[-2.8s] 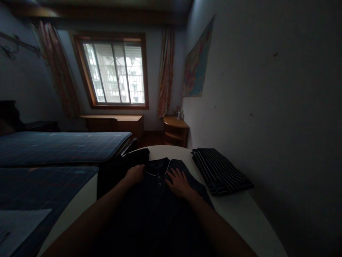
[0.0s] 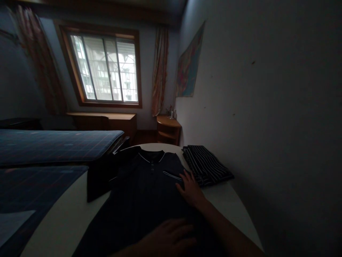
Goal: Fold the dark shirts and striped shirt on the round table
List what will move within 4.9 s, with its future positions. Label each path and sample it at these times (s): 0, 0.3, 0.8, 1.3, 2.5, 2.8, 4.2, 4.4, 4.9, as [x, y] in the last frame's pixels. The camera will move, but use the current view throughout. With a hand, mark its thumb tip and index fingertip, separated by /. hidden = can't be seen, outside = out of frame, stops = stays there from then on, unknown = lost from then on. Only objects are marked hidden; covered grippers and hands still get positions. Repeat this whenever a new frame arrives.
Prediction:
navy polo shirt with white trim: [147, 201] [148, 203] [149, 200] [149, 197] [150, 200] [152, 202] [144, 199] [144, 198] [145, 193]
right hand: [177, 183]/[180, 174] [178, 181]/[180, 175] [180, 181]/[183, 177] [182, 181]/[182, 173] [201, 205]/[199, 200] [200, 209]/[198, 207] [165, 243]/[160, 238] [173, 185]/[171, 186] [177, 156]/[175, 154]

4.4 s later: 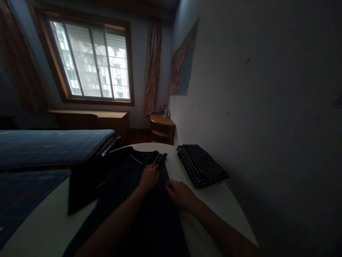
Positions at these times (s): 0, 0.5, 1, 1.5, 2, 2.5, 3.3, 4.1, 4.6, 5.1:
navy polo shirt with white trim: [136, 204] [138, 198] [139, 197] [138, 196] [139, 197] [136, 201] [135, 205] [149, 202] [151, 204] [152, 206]
left hand: [157, 171]/[159, 165] [158, 171]/[160, 165] [156, 170]/[160, 165] [155, 170]/[158, 166] [155, 171]/[156, 167] [160, 172]/[164, 171] outside outside unknown
right hand: [168, 188]/[166, 189] [171, 157]/[170, 154] [166, 148]/[165, 148] [161, 151]/[159, 151] [161, 153]/[163, 153] [163, 162]/[163, 162] [165, 166]/[164, 167] [176, 161]/[173, 162] [178, 164]/[175, 166] [162, 168]/[166, 164]

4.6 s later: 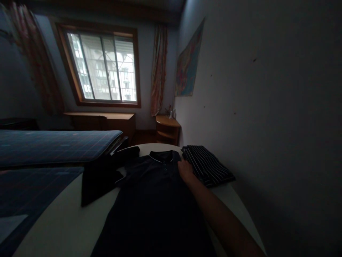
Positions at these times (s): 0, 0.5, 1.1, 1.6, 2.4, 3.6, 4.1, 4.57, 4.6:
right hand: [182, 164]/[179, 167] [167, 168]/[171, 164] [147, 162]/[147, 159] [139, 162]/[134, 159] [139, 160]/[137, 155] unknown

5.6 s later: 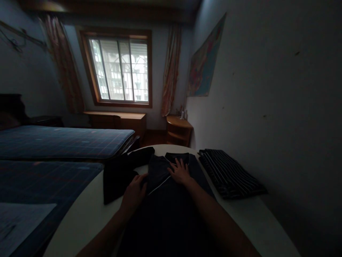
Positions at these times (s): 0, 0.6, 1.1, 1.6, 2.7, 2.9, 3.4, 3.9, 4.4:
navy polo shirt with white trim: [172, 206] [173, 206] [176, 205] [179, 206] [182, 208] [183, 208] [181, 200] [180, 201] [181, 205]
left hand: [145, 182]/[148, 175] [146, 184]/[148, 174] [150, 186]/[155, 179] [153, 194]/[157, 181] [162, 221]/[175, 226] [164, 222]/[174, 225] [165, 218]/[172, 200] [149, 223]/[155, 214] [153, 228]/[167, 234]
right hand: [167, 167]/[170, 162] [160, 165]/[162, 163] [152, 165]/[158, 160] [168, 157]/[166, 159] [175, 169]/[175, 163] [174, 174]/[175, 167] [173, 165]/[174, 160] [177, 170]/[173, 164] [176, 176]/[172, 176]

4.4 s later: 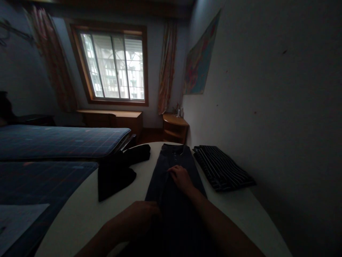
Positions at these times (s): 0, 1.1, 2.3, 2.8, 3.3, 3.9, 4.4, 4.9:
navy polo shirt with white trim: [175, 198] [177, 197] [178, 199] [178, 200] [179, 200] [179, 205] [180, 205] [180, 202]
left hand: [147, 221]/[162, 226] [155, 255]/[166, 251] unknown
right hand: [171, 172]/[167, 172] [172, 170]/[169, 167] [173, 168]/[170, 165] [177, 168]/[170, 164] [177, 166]/[173, 165] [162, 210]/[163, 207] unknown

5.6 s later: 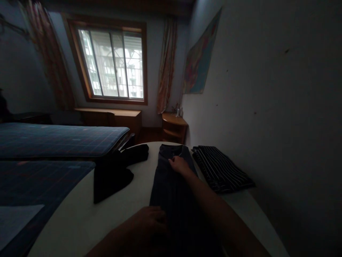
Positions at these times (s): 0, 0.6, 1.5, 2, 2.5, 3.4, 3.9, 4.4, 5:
navy polo shirt with white trim: [175, 198] [175, 194] [176, 201] [176, 202] [177, 204] [175, 207] [174, 212] [170, 207] [168, 204]
left hand: [164, 250]/[167, 245] outside/[169, 256] unknown
right hand: [169, 160]/[171, 163] [163, 159]/[161, 155] [179, 166]/[176, 167] [178, 167]/[173, 167] [178, 174]/[173, 169] outside unknown

